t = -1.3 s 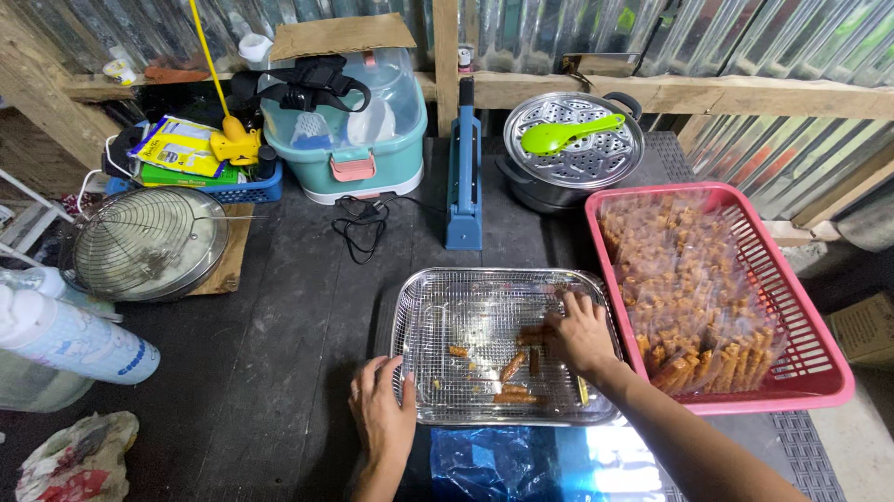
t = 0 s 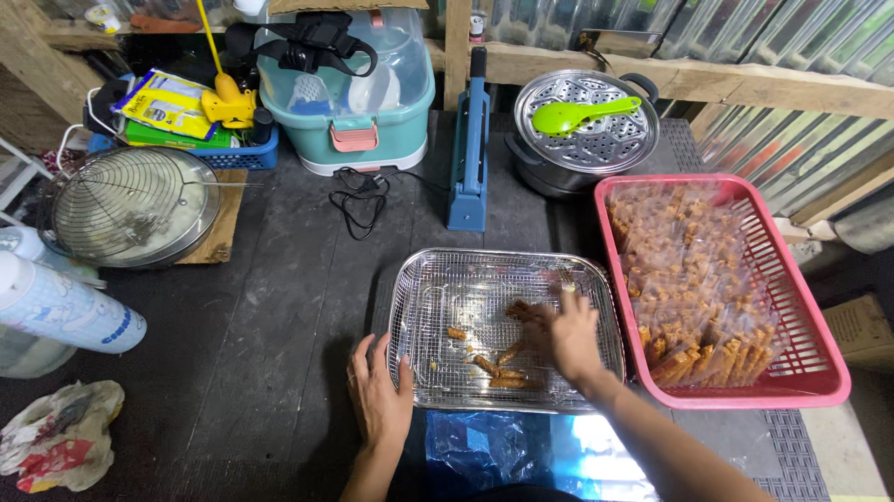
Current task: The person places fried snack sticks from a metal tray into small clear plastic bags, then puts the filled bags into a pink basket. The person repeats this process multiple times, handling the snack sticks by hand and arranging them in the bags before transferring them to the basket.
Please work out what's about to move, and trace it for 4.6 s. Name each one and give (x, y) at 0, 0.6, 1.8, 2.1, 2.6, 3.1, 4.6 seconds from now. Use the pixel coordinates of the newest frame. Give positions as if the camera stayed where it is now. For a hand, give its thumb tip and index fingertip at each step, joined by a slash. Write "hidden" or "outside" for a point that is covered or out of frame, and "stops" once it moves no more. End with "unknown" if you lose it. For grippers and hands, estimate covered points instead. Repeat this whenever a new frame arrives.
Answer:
rectangular wire mesh basket: (503, 330) (503, 330) (503, 330) (503, 330) (503, 330) (503, 330) (476, 321)
small bunch of fried snack sticks: (514, 349) (511, 348) (512, 349) (509, 348) (501, 348) (485, 352) (456, 333)
left hand: (406, 359)/(384, 337) (407, 357)/(384, 335) (407, 357)/(385, 334) (407, 357)/(386, 333) (407, 355)/(386, 332) (407, 356)/(386, 332) (361, 316)/(371, 329)
right hand: (523, 333)/(530, 316) (521, 348)/(512, 336) (520, 375)/(503, 355) (515, 380)/(512, 361) (506, 367)/(500, 353) (481, 344)/(488, 324) (599, 348)/(613, 323)

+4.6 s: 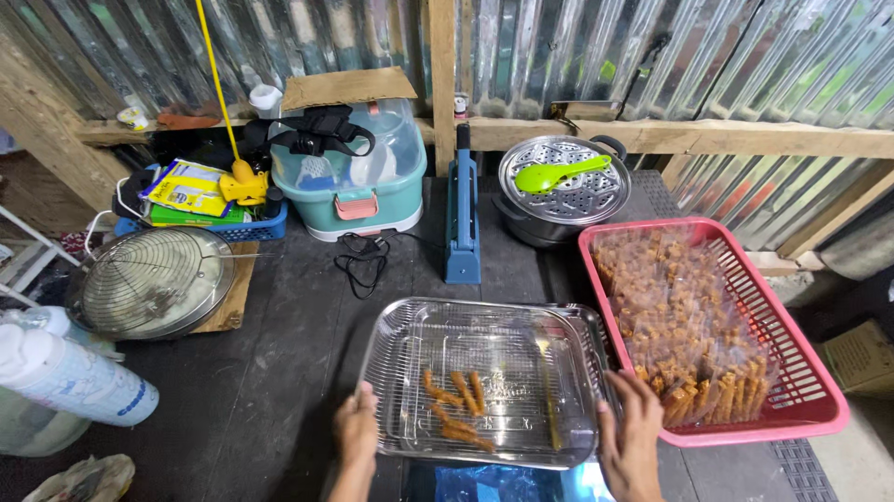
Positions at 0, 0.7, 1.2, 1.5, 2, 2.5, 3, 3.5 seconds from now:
rectangular wire mesh basket: (479, 382) (447, 343) (489, 376) (497, 378) (410, 372) (349, 360) (340, 365) (340, 365)
stainless steel tray: (506, 382) (506, 384) (498, 379) (506, 381) (420, 373) (373, 367) stops
left hand: (365, 384)/(375, 396) (327, 350)/(342, 367) (382, 378)/(389, 386) (391, 381)/(393, 388) (305, 380)/(310, 385) (277, 361)/(227, 355) (388, 332)/(330, 296) (461, 326)/(411, 277)
right hand: (604, 404)/(614, 376) (596, 420)/(610, 398) (589, 419)/(611, 391) (583, 420)/(613, 392) (531, 390)/(553, 365) (482, 366)/(497, 338) (617, 340)/(647, 309) (646, 365)/(676, 335)

